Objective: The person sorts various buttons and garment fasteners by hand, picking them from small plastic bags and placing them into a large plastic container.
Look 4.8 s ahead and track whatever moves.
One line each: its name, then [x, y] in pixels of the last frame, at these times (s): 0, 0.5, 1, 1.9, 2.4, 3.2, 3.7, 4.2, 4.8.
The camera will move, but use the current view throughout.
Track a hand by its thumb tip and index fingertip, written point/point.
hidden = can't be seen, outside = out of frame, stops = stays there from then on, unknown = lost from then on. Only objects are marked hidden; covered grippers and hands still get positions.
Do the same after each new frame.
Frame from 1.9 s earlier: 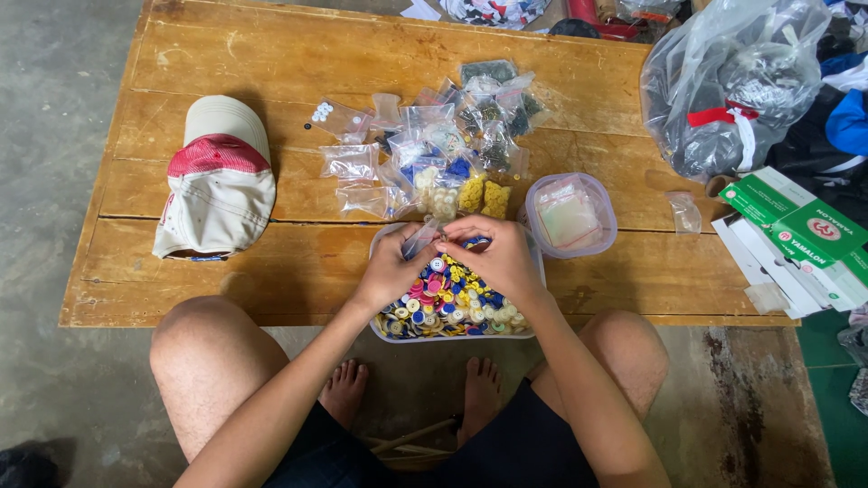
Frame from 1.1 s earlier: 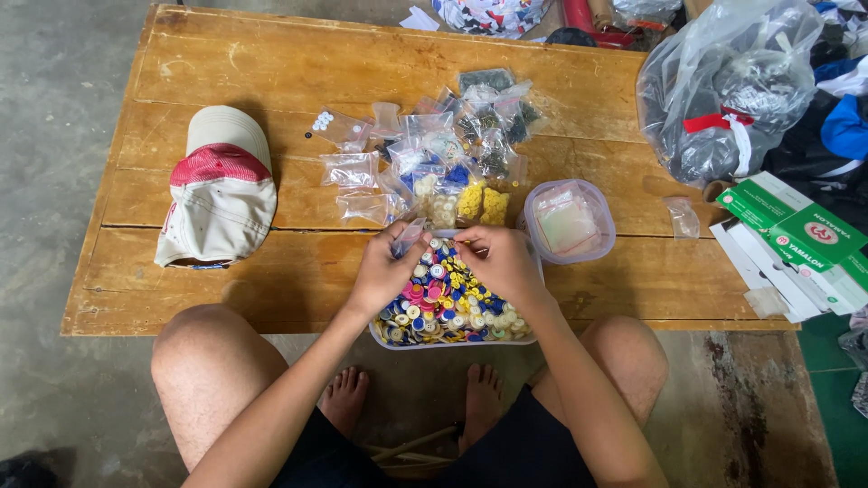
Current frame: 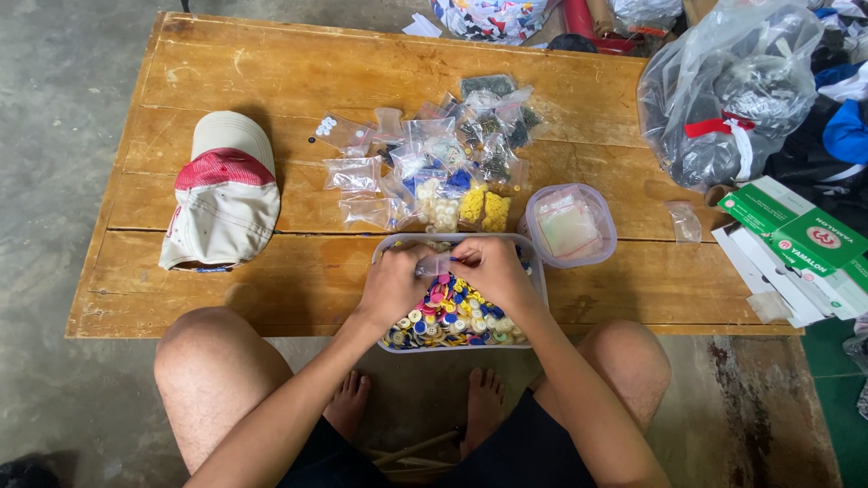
small clear plastic zip bag: [431, 264] [421, 252] [427, 259] [429, 262] [415, 250] stops
left hand: [427, 277]/[436, 264] [437, 258]/[440, 244] [426, 275]/[434, 258] [427, 274]/[440, 262] [440, 250]/[442, 249] stops
right hand: [448, 266]/[449, 257] [452, 255]/[448, 241] [487, 223]/[479, 223] [447, 263]/[443, 258] [463, 243]/[459, 247] [450, 254]/[445, 248] stops

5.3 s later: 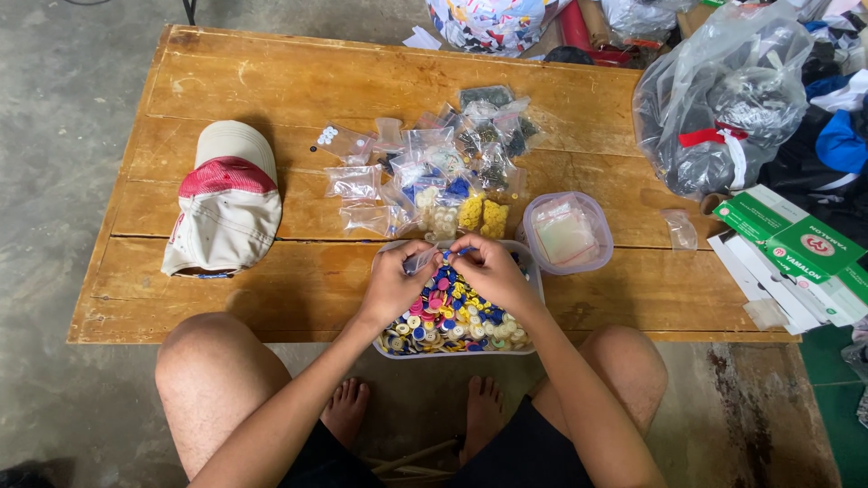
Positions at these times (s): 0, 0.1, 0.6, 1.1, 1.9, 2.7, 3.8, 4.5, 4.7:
small clear plastic zip bag: [419, 260] [420, 260] [418, 256] [413, 250] [437, 281] [416, 254] [433, 284] stops
handful of blue buttons: [458, 252] [463, 251] [471, 253] [479, 255] hidden [463, 263] [488, 254] hidden hidden
left hand: [440, 260]/[443, 257] [441, 262]/[443, 257] [441, 260]/[440, 256] [434, 253]/[438, 253] [424, 295]/[440, 274] [435, 257]/[439, 246] [418, 294]/[440, 282] [410, 295]/[434, 281] [411, 291]/[434, 276]
right hand: [454, 261]/[448, 256] [451, 256]/[445, 256] [457, 241]/[446, 246] [468, 235]/[456, 236] [457, 280]/[454, 275] [460, 252]/[446, 259] [478, 228]/[468, 237] [452, 285]/[446, 277] [463, 273]/[459, 266]

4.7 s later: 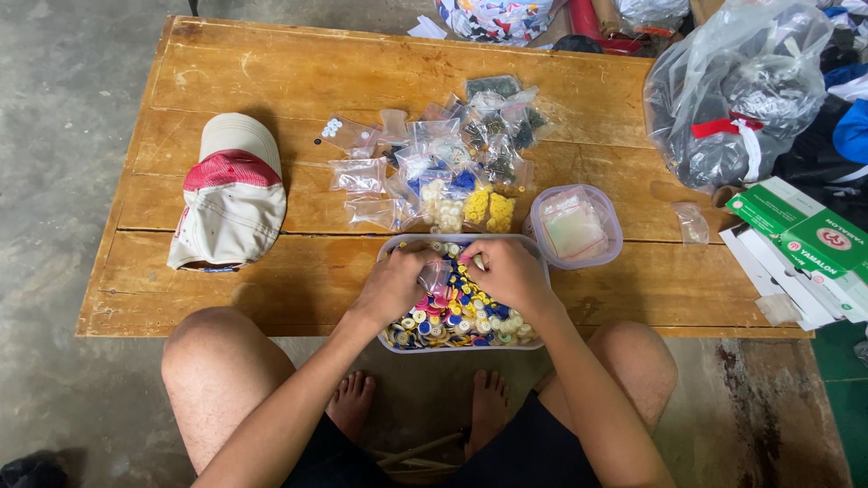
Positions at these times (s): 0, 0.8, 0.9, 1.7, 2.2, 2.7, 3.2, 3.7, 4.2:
small clear plastic zip bag: [434, 277] [435, 267] [430, 262] [439, 272] [429, 261] [435, 259] stops
handful of blue buttons: hidden [459, 264] [456, 259] [461, 266] [479, 248] [440, 243] [452, 240] [461, 240] [471, 240]
left hand: [415, 284]/[439, 270] [431, 279]/[449, 265] [434, 272]/[451, 256] [450, 269]/[460, 252] [461, 267]/[447, 252] [453, 275]/[440, 268] [460, 262]/[447, 260] [456, 262]/[447, 262] [460, 264]/[446, 270]
right hand: [468, 267]/[464, 260] [462, 269]/[455, 263] [458, 264]/[451, 258] [460, 230]/[431, 248] [477, 225]/[463, 224] [447, 235]/[423, 224] [463, 248]/[431, 221] [453, 253]/[424, 222] [445, 242]/[442, 212]

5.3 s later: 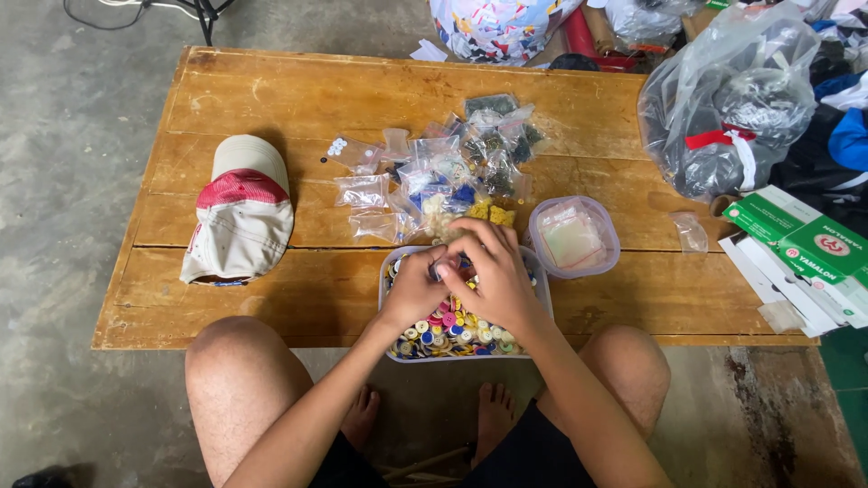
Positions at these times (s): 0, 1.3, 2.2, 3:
small clear plastic zip bag: [439, 268] [418, 240] [434, 262] [444, 272]
left hand: [461, 279]/[454, 278] [431, 257]/[422, 217] [443, 264]/[444, 241] [451, 285]/[452, 259]
right hand: [441, 268]/[450, 258] [464, 258]/[466, 250] [478, 270]/[469, 263] [467, 285]/[468, 283]

